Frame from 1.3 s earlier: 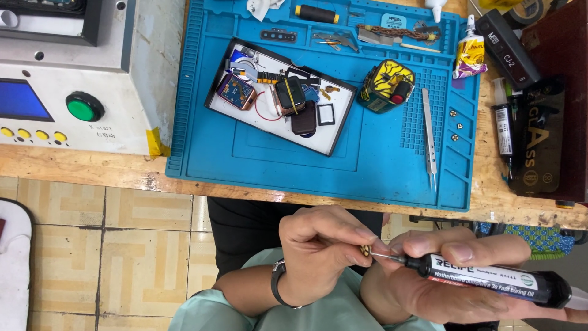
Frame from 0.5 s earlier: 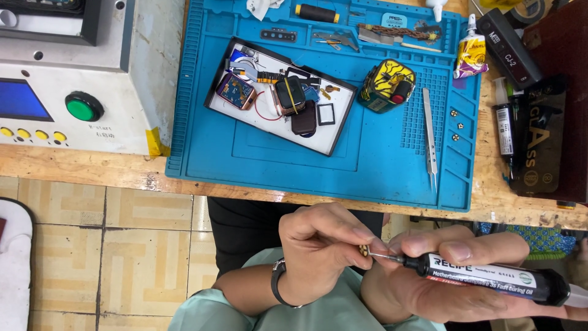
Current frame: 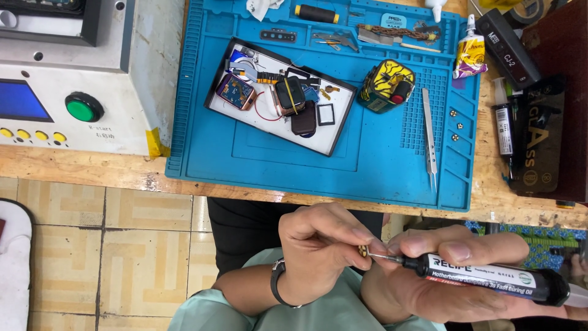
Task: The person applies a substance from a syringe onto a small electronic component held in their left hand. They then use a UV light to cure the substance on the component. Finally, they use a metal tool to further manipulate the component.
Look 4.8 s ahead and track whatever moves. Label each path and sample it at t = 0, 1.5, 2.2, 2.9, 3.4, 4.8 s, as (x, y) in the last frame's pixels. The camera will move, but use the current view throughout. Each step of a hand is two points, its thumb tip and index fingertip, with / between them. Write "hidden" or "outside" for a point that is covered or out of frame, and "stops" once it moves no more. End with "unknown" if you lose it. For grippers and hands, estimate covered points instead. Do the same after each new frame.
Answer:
left hand: (365, 258)/(364, 239) (365, 268)/(358, 242) (366, 270)/(353, 241) (365, 270)/(355, 240) (364, 268)/(354, 242) (366, 273)/(351, 245)
right hand: (496, 293)/(459, 255) (485, 283)/(469, 248) (498, 307)/(463, 256) (479, 287)/(527, 287) (421, 253)/(490, 255) (484, 298)/(482, 261)

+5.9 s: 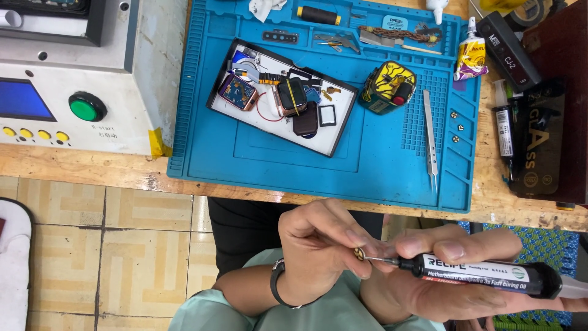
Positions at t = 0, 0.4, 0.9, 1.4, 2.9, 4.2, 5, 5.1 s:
black RELIFE syringe with white label: (479, 273) (480, 273) (483, 275) (484, 276) (485, 273) (407, 159) stops
small round gold and black component: (359, 254) (361, 254) (363, 259) (365, 260) (367, 261) (295, 210) (305, 214) (306, 213)
metal tweezers: (430, 141) (430, 141) (430, 141) (430, 141) (430, 141) (430, 141) (401, 186) (397, 183)
left hand: (367, 272)/(351, 243) (368, 272)/(354, 242) (365, 268)/(362, 251) (367, 268)/(366, 248) (360, 266)/(370, 250) (290, 217)/(299, 206) (297, 218)/(311, 209) (300, 219)/(311, 206)
right hand: (486, 266)/(531, 266) (482, 299)/(504, 283) (506, 296)/(462, 259) (509, 298)/(460, 254) (525, 300)/(463, 254) (422, 151)/(439, 137) (427, 196)/(422, 183) (418, 204)/(409, 193)

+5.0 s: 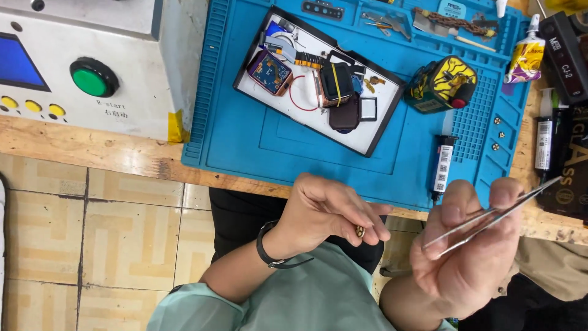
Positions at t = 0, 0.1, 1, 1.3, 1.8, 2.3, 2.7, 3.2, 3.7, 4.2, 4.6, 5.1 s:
small round gold and black component: (360, 232) (362, 231) (373, 228) (375, 228) (376, 227) (377, 227) (375, 226) (375, 226) (377, 222) (390, 222) (392, 226) (370, 226)
metal tweezers: (493, 218) (495, 217) (475, 243) (478, 242) (482, 240) (482, 239) (481, 239) (477, 241) (477, 230) (472, 204) (483, 218) (481, 279)
left hand: (353, 236)/(366, 225) (357, 237)/(367, 223) (365, 236)/(375, 219) (368, 237)/(375, 217) (369, 236)/(375, 218) (371, 239)/(376, 218) (371, 238)/(374, 217) (372, 240)/(374, 215) (375, 234)/(376, 209) (393, 237)/(382, 211) (389, 240)/(385, 217) (365, 236)/(376, 218)
right hand: (502, 224)/(493, 207) (497, 234)/(478, 217) (456, 257)/(436, 241) (458, 260)/(434, 241) (457, 256)/(436, 239) (457, 255)/(436, 237) (457, 257)/(433, 236) (457, 257)/(436, 236) (468, 241)/(443, 229) (478, 220)/(450, 212) (492, 233)/(458, 224) (466, 293)/(449, 262)

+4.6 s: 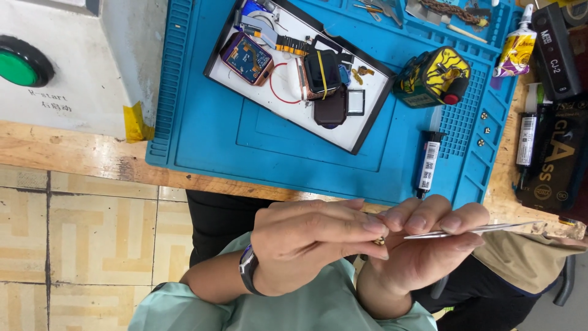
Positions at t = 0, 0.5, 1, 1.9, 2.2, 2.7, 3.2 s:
small round gold and black component: (379, 241) (355, 238) (356, 244) (360, 250) stops
metal tweezers: (473, 230) (464, 300) (450, 307) (446, 298) (446, 298) (447, 298) (455, 297)
left hand: (376, 256)/(372, 232) (350, 250)/(362, 229) (354, 252)/(362, 237) stops
right hand: (478, 240)/(445, 230) (455, 312)/(436, 274) (440, 319)/(423, 276) (447, 314)/(423, 273) (444, 311)/(423, 272) (447, 315)/(424, 272) (451, 313)/(426, 272)

